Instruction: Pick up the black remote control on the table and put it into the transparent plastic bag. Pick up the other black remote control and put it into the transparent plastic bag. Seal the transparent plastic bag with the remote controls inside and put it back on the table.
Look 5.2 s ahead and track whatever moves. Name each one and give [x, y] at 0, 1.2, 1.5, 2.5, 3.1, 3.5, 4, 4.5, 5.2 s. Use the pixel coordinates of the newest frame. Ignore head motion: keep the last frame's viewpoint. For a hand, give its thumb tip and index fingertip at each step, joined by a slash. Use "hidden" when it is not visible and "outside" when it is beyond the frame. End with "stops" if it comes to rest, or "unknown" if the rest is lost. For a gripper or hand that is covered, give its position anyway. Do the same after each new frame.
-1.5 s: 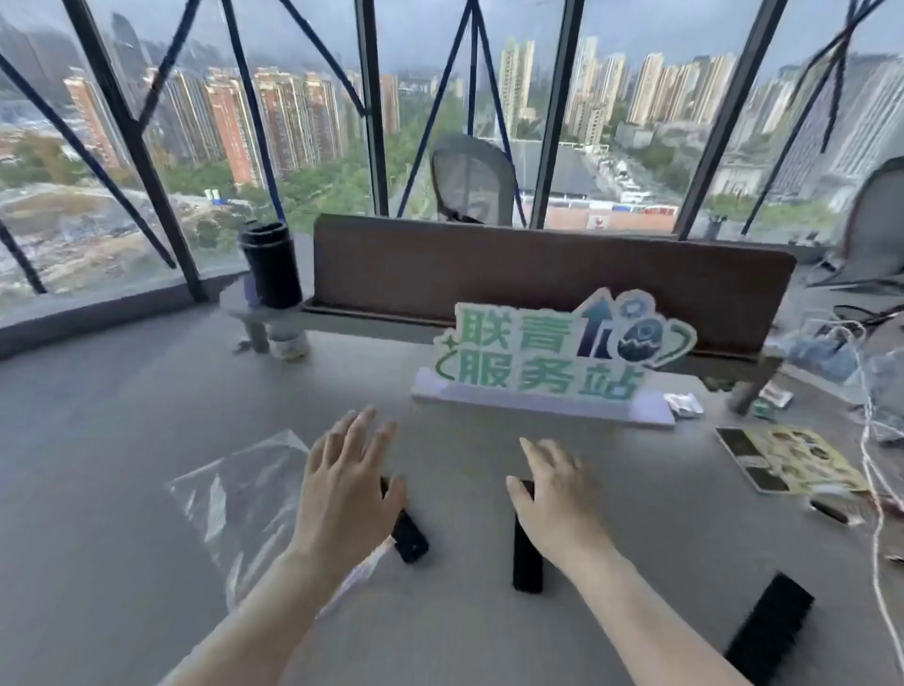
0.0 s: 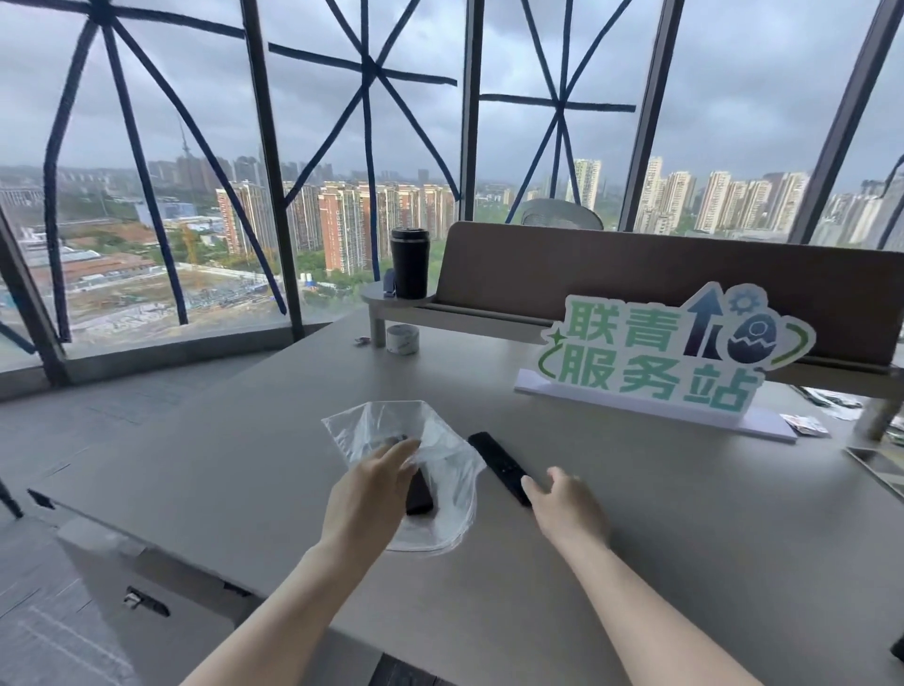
transparent zip bag: [410, 474] [611, 526] [621, 529] [608, 543] [628, 532] [714, 535] [762, 547] [813, 561] [767, 550]
slim black remote control: [415, 484] [415, 484] [415, 484] [415, 484] [527, 543] [631, 599] [692, 596] [710, 611] [672, 612]
rounded black remote control: [503, 468] [731, 602] [731, 602] [731, 602] [769, 641] [804, 679] [861, 669] outside outside
rectangular black remote control: [898, 649] [898, 649] outside [637, 560] [695, 597] [755, 636] [792, 646] [830, 672] [791, 678]
left hand: [409, 461]/[420, 440] [665, 483]/[672, 486] [706, 521]/[694, 541] [628, 505]/[622, 533] [550, 495]/[571, 471] [624, 351]/[628, 344] [616, 393]/[609, 400] [721, 382]/[735, 392] [715, 356]/[721, 372]
right hand: [531, 474]/[548, 477] [835, 594]/[808, 600] outside [756, 588]/[747, 583] [744, 499]/[722, 499] [871, 347]/[837, 349] outside/[900, 419] [756, 379]/[747, 387] [769, 371]/[769, 389]

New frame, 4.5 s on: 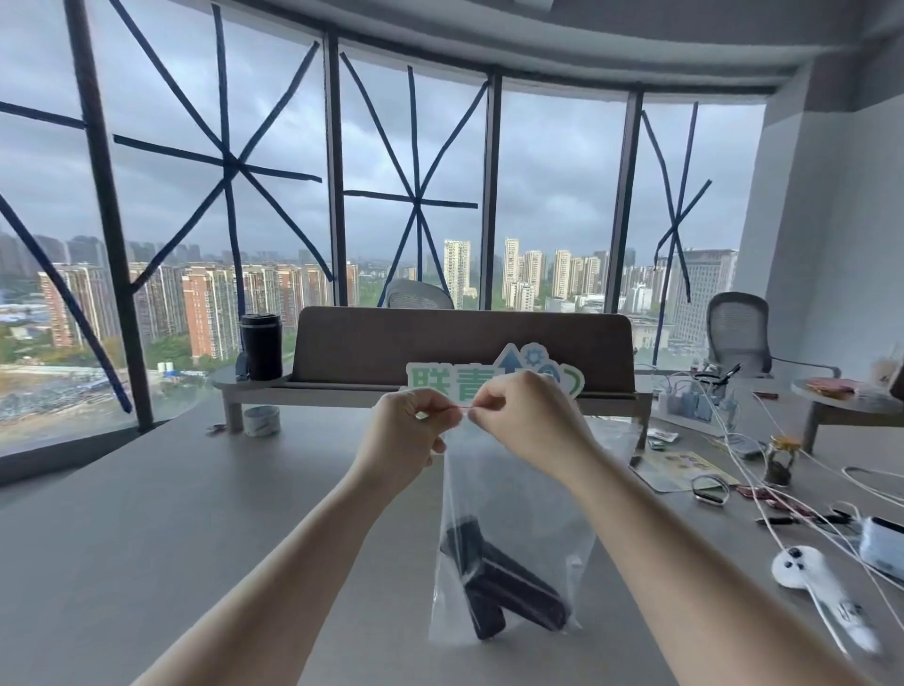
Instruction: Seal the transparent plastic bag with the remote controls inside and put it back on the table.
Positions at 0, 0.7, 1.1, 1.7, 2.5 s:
transparent zip bag: [511, 526] [484, 525] [442, 511] [393, 507] [287, 440]
slim black remote control: [477, 591] [449, 596] [397, 577] [340, 568] hidden
rounded black remote control: [514, 584] [490, 597] [444, 589] [397, 582] hidden
rectangular black remote control: [514, 595] [489, 607] [446, 600] [403, 596] hidden
left hand: [457, 416]/[460, 421] [447, 398]/[446, 408] [386, 392]/[389, 397] [316, 389]/[319, 393] [228, 432]/[232, 426]
right hand: [471, 410]/[471, 416] [476, 404]/[481, 416] [516, 417]/[524, 431] [484, 396]/[495, 416] [337, 435]/[337, 447]

